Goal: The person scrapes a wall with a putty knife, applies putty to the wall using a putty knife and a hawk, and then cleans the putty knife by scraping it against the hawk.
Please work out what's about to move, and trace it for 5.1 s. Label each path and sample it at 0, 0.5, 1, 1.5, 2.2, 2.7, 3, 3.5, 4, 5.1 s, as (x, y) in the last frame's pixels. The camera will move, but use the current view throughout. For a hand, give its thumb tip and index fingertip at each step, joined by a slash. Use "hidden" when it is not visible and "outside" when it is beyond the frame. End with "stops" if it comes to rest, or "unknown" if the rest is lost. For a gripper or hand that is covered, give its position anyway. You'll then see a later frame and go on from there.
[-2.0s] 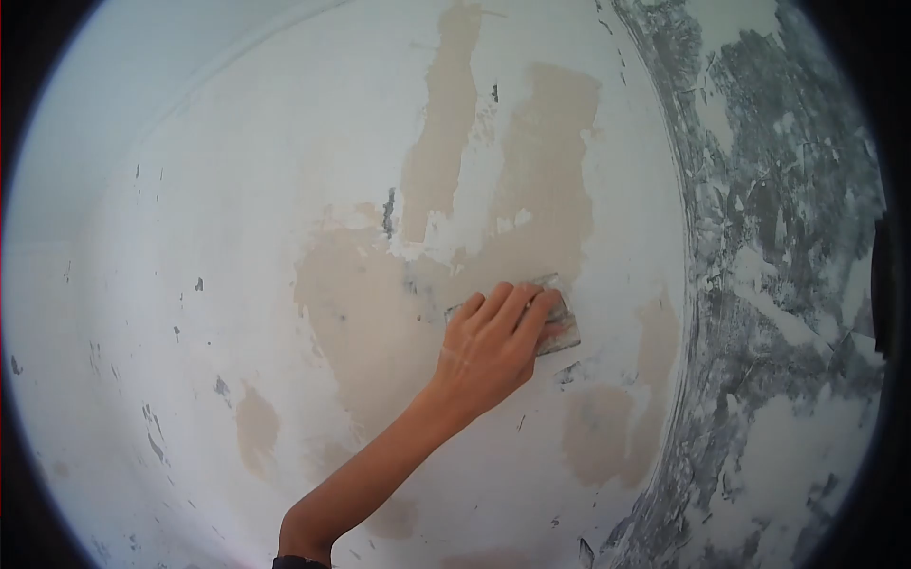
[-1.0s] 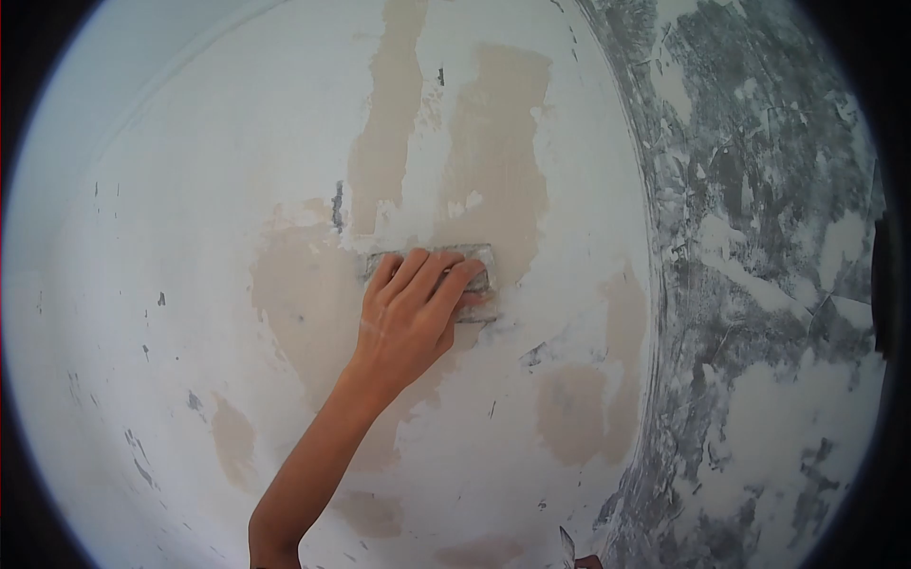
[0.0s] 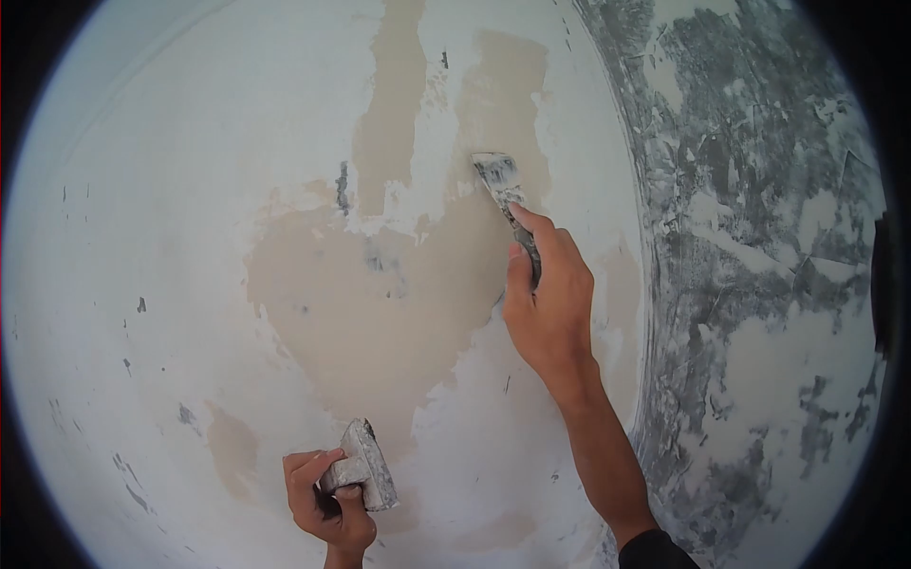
wide metal scraper (hawk): (359, 467) (368, 490) (365, 496) (371, 492) (381, 503) (377, 504) (383, 510) (387, 510) (378, 509) (391, 513)
narrow putty knife with dark handle: (512, 208) (505, 249) (490, 284) (500, 222) (509, 310) (508, 317) (512, 293) (501, 202) (485, 248) (521, 182)
left hand: (349, 477)/(330, 455) (357, 497)/(341, 474) (360, 507)/(347, 476) (365, 505)/(352, 474) (375, 513)/(365, 484) (370, 513)/(362, 486) (373, 519)/(366, 492) (377, 518)/(373, 493) (366, 514)/(365, 491) (379, 517)/(379, 496)
right hand: (522, 264)/(519, 221) (520, 300)/(516, 257) (506, 320)/(501, 281) (515, 279)/(507, 235) (528, 343)/(525, 305) (523, 356)/(514, 318) (526, 343)/(521, 305) (518, 256)/(515, 217) (502, 299)/(495, 259) (537, 230)/(536, 199)

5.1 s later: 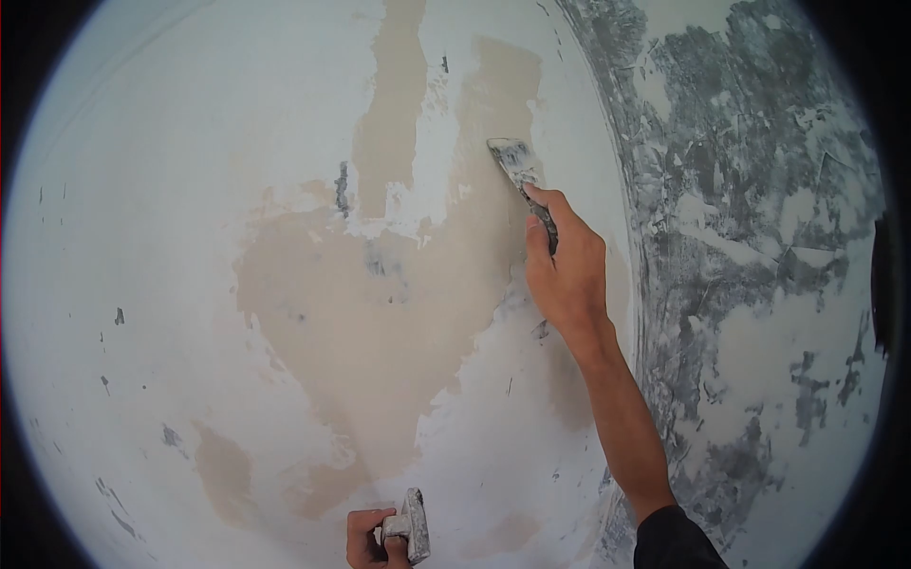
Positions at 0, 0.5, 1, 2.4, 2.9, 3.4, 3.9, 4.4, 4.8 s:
wide metal scraper (hawk): (407, 526) (421, 529) (409, 533) (423, 538) (414, 549) (418, 550) (429, 551) (437, 548) (437, 548)
narrow putty knife with dark handle: (525, 185) (550, 251) (516, 359) (513, 342) (491, 233) (483, 254) (507, 270) (514, 234) (527, 268)
left hand: (397, 531)/(391, 510) (409, 529)/(404, 511) (399, 535)/(394, 515) (411, 541)/(403, 521) (404, 555)/(397, 534) (408, 547)/(402, 528) (427, 541)/(421, 527) (427, 549)/(422, 533) (427, 554)/(423, 538)
right hand: (541, 231)/(539, 202) (561, 303)/(555, 262) (534, 394)/(529, 357) (521, 390)/(522, 354) (503, 288)/(500, 251) (500, 306)/(496, 271) (518, 312)/(517, 277) (523, 291)/(522, 259) (531, 317)/(533, 281)

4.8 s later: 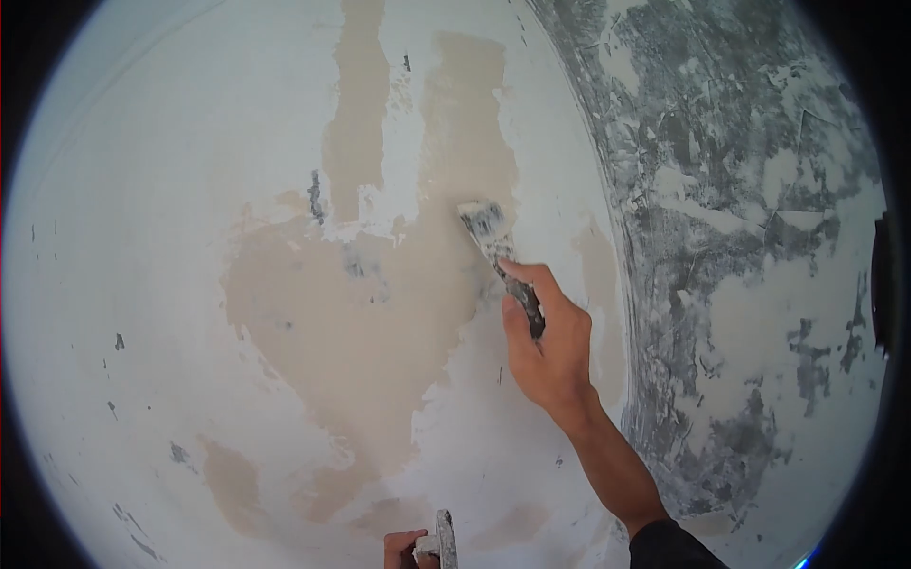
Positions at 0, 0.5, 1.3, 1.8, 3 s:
wide metal scraper (hawk): (440, 542) (436, 536) (451, 530) (461, 532) (468, 542)
narrow putty knife with dark handle: (501, 256) (536, 257) (523, 104) (516, 136) (523, 268)
left hand: (430, 548)/(425, 533) (427, 548)/(422, 533) (441, 544)/(436, 528) (452, 543)/(447, 528) (457, 554)/(454, 540)
right hand: (510, 305)/(508, 268) (546, 310)/(541, 275) (534, 145)/(534, 127) (529, 183)/(528, 162) (537, 298)/(535, 267)

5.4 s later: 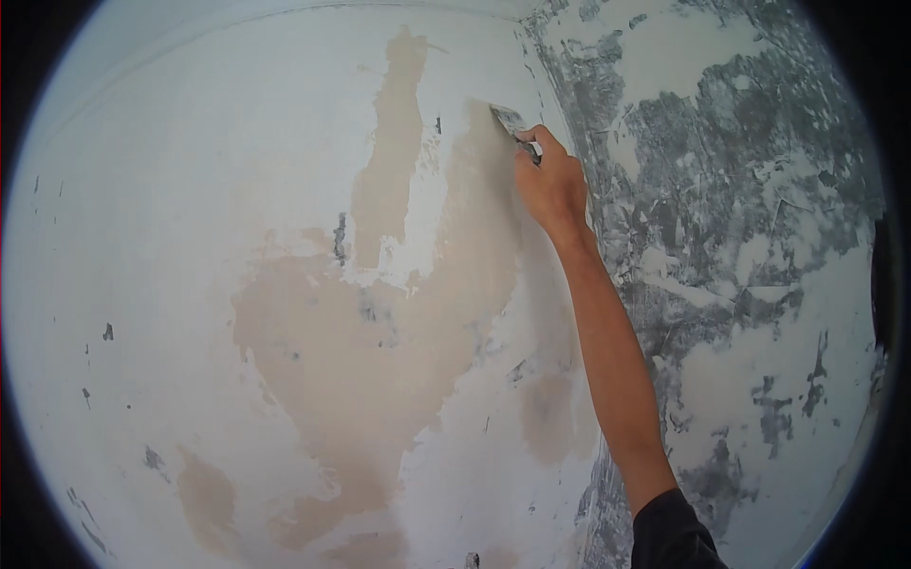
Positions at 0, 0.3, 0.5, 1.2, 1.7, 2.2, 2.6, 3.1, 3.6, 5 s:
wide metal scraper (hawk): hidden outside (473, 566) (476, 566) (481, 566) (469, 568) outside outside outside outside
narrow putty knife with dark handle: hidden (509, 281) (528, 158) (532, 129) (537, 168) (522, 241) (506, 296) (523, 275) (538, 305) (535, 484)

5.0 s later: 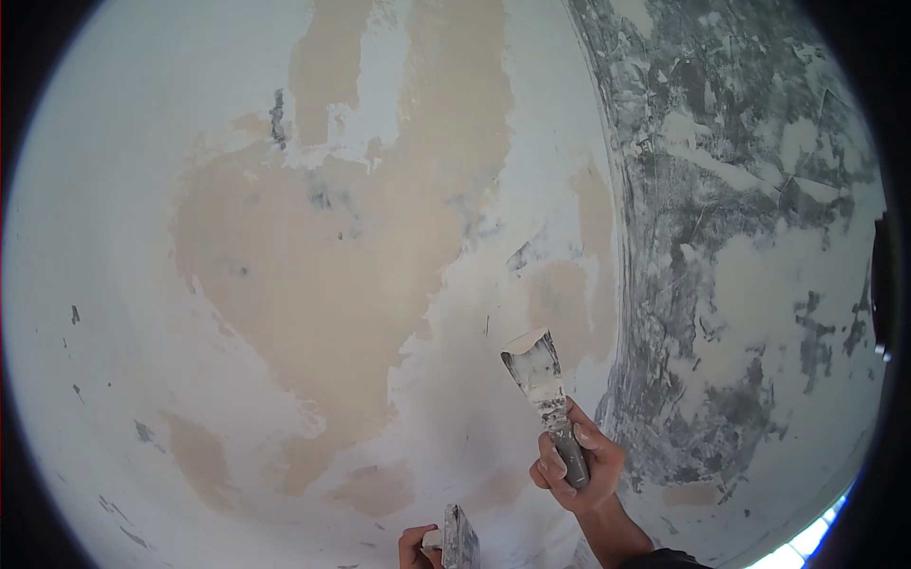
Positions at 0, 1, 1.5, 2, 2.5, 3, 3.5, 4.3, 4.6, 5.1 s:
wide metal scraper (hawk): (455, 539) (447, 542) (432, 544) (439, 537) (439, 531) stops
narrow putty knife with dark handle: (549, 403) (486, 374) (377, 272) (388, 273) (424, 307) (420, 270) (365, 231) (372, 249) (373, 238) (424, 307)
left hand: (428, 539)/(424, 522) (419, 546)/(421, 532) (409, 549)/(411, 535) (411, 539)/(413, 525) (414, 537)/(414, 522) (417, 534)/(420, 520) stops
right hand: (582, 426)/(556, 405) (495, 415)/(504, 378) (422, 317)/(391, 286) (428, 320)/(395, 289) (460, 348)/(436, 316) (453, 318)/(433, 282) (413, 287)/(380, 242) (421, 296)/(387, 261) (422, 285)/(396, 247) (465, 351)/(437, 317)

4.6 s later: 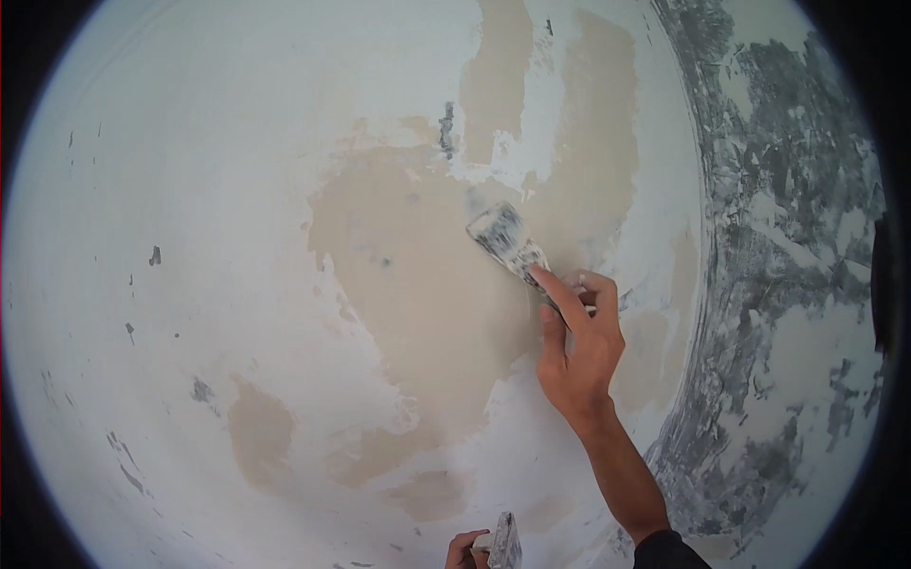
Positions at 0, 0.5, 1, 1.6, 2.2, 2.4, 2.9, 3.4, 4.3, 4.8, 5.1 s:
wide metal scraper (hawk): (503, 545) (501, 541) (516, 544) (528, 550) (512, 552) (510, 550) (498, 547) (501, 544) (498, 536) stops
narrow putty knife with dark handle: (522, 260) (549, 329) (554, 299) (575, 324) (557, 390) (559, 396) (569, 405) (531, 283) (551, 292) (517, 234) (518, 232)
left hand: (477, 544)/(483, 532) (479, 542)/(483, 531) (491, 542)/(495, 529) (499, 543)/(506, 530) (486, 548)/(489, 535) (485, 542)/(488, 530) (473, 542)/(475, 530) (475, 545)/(479, 531) (475, 536)/(480, 524) stops
right hand: (554, 310)/(545, 273) (572, 374)/(563, 340) (588, 355)/(578, 316) (597, 378)/(592, 344) (576, 426)/(569, 399) (578, 433)/(573, 406) (582, 436)/(578, 414) (553, 333)/(543, 300) (568, 343)/(564, 309) (543, 289)/(533, 252) (543, 290)/(532, 252)

